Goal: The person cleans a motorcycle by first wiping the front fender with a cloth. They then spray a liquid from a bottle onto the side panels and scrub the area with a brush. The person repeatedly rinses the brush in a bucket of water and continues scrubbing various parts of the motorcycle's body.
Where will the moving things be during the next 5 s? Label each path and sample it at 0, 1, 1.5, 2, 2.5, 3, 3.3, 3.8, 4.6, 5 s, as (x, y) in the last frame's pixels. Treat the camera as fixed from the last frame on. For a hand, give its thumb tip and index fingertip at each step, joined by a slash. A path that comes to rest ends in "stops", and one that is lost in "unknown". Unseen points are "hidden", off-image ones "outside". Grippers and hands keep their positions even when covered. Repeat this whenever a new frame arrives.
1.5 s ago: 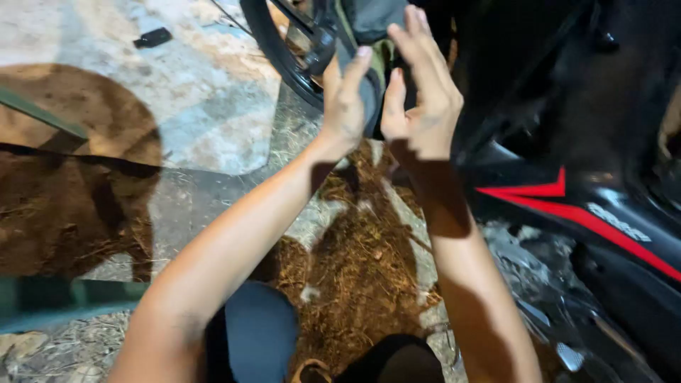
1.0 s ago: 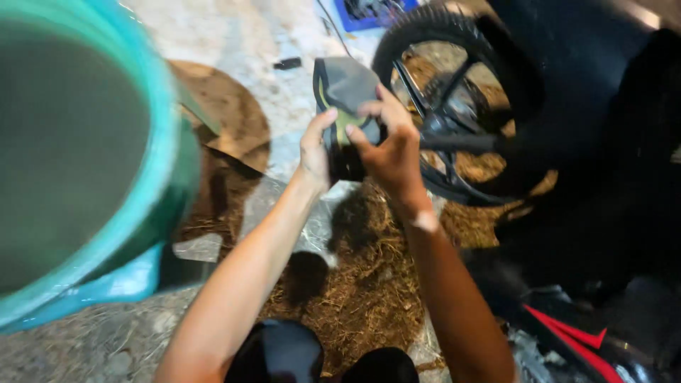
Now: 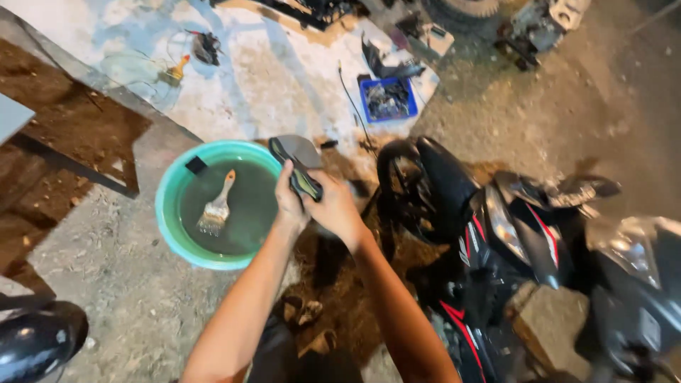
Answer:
grey and green cloth: (296, 165) (340, 312) (318, 296) (312, 254) (312, 240) (315, 239) (318, 241) (336, 241) (436, 257) (417, 248)
left hand: (286, 162)/(300, 166) (341, 302)/(336, 294) (313, 296)/(317, 290) (307, 255)/(311, 250) (305, 241)/(306, 238) (314, 242)/(316, 236) (319, 241)/(321, 236) (338, 243)/(340, 239) (441, 269)/(442, 254) (420, 248)/(425, 246)
right hand: (305, 197)/(309, 173) (362, 350)/(357, 329) (331, 332)/(330, 316) (319, 286)/(322, 267) (323, 257)/(319, 249) (324, 248)/(320, 239) (325, 247)/(322, 238) (343, 249)/(341, 238) (458, 266)/(455, 262) (446, 262)/(443, 258)

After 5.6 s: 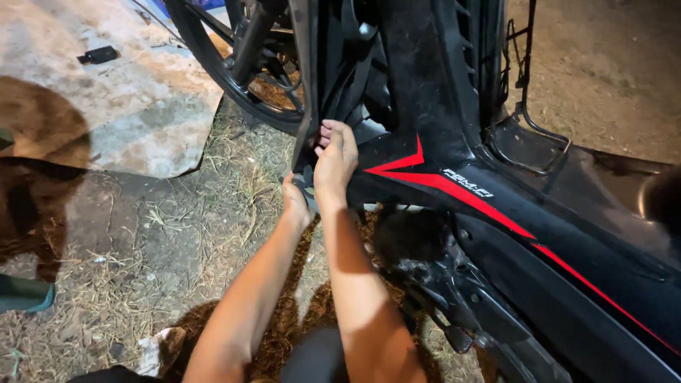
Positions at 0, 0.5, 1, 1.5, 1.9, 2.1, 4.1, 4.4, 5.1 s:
grey and green cloth: (305, 189) (318, 190) (333, 177) (356, 191) (353, 167) (348, 153) hidden (335, 96) (334, 154)
left hand: (291, 172)/(310, 167) (301, 176)/(315, 174) (307, 169)/(333, 157) (332, 181)/(355, 167) (323, 167)/(343, 149) (312, 160)/(326, 141) unknown
right hand: (336, 127)/(324, 124) (347, 130)/(362, 131) (377, 140)/(406, 134) (403, 115)/(426, 111) (408, 119)/(426, 114) (393, 112)/(412, 104) unknown

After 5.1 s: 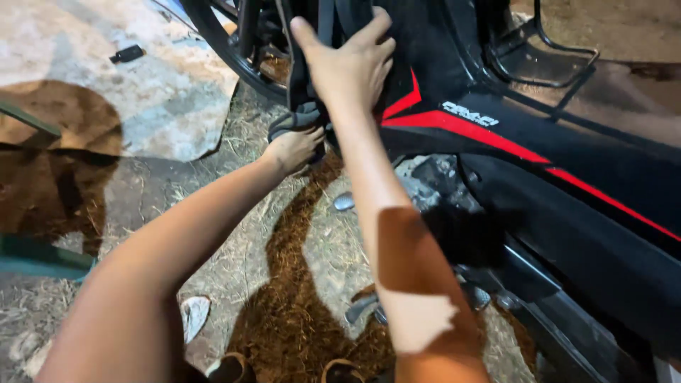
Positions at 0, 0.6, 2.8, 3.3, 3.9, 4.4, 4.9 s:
grey and green cloth: (298, 123) outside hidden hidden outside (418, 97) (362, 98)
left hand: (303, 156)/(305, 141) (312, 46)/(295, 39) unknown
right hand: (310, 18)/(376, 14) outside (337, 25)/outside (335, 27)/outside (453, 46)/outside (454, 68)/(452, 70) (370, 68)/(365, 66)

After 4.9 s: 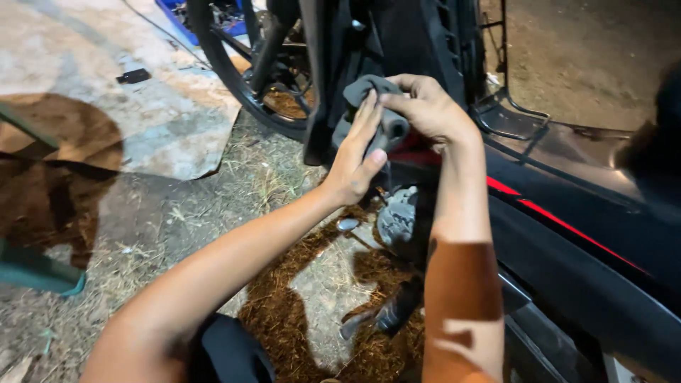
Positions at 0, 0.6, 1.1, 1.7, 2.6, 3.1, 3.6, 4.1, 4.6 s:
grey and green cloth: (372, 115) (354, 136) (349, 128) (272, 134) (220, 128) (101, 127) outside hidden hidden
left hand: (385, 148)/(378, 100) (330, 104)/(325, 77) (327, 93)/(317, 93) (266, 42)/(271, 62) (190, 124)/(191, 106) (138, 122)/(121, 127) outside/(5, 144) outside unknown
right hand: (379, 94)/(373, 92) (365, 106)/(351, 102) (369, 92)/(357, 88) (276, 52)/(273, 75) (249, 102)/(242, 99) (188, 177)/(194, 184) (101, 116)/(107, 121) outside unknown

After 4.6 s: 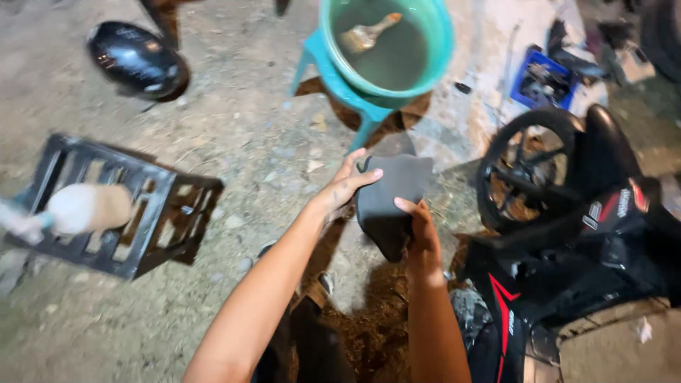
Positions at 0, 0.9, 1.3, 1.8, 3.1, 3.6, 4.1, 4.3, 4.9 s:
grey and green cloth: (392, 199) (62, 140) (16, 190) (89, 156) (70, 135) stops
white spray bottle with blue nozzle: (77, 211) (77, 211) (77, 211) (77, 211) (245, 226) (391, 340) (445, 363) (461, 357) (478, 307)
left hand: (379, 171)/(361, 149) (31, 137)/outside (7, 172)/outside (75, 175)/(81, 154) (237, 255)/(259, 196) (384, 360)/(422, 325) (448, 381)/(470, 362) (468, 371)/(489, 357) (490, 319)/(495, 312)
right hand: (400, 202)/(395, 183) (100, 147)/(113, 116) (74, 173)/(88, 171) (154, 172)/(153, 168) (248, 224)/(262, 220) (394, 326)/(403, 326) (444, 355)/(466, 358) (457, 347)/(476, 350) (476, 308)/(479, 309)

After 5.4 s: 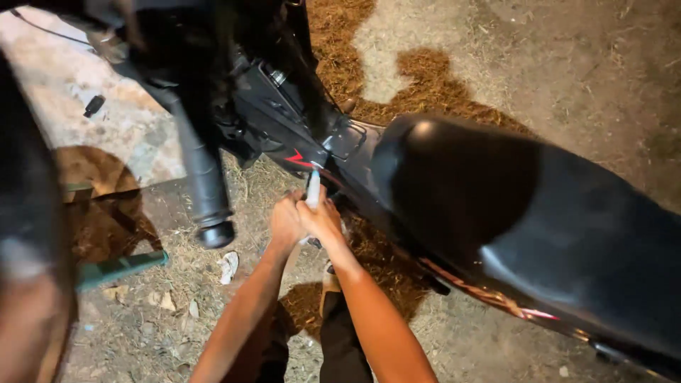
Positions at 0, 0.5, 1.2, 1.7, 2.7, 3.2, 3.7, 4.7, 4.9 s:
white spray bottle with blue nozzle: (310, 205) (317, 206) (283, 179) (301, 220) (195, 280) outside outside outside outside
left hand: (311, 208)/(302, 197) (321, 201)/(320, 193) (292, 172)/(277, 161) (309, 215)/(308, 200) (189, 286)/(177, 266) outside outside outside outside
right hand: (300, 201)/(314, 185) (315, 197)/(327, 193) (280, 171)/(293, 158) (298, 205)/(302, 204) (178, 289)/(187, 274) outside outside outside outside

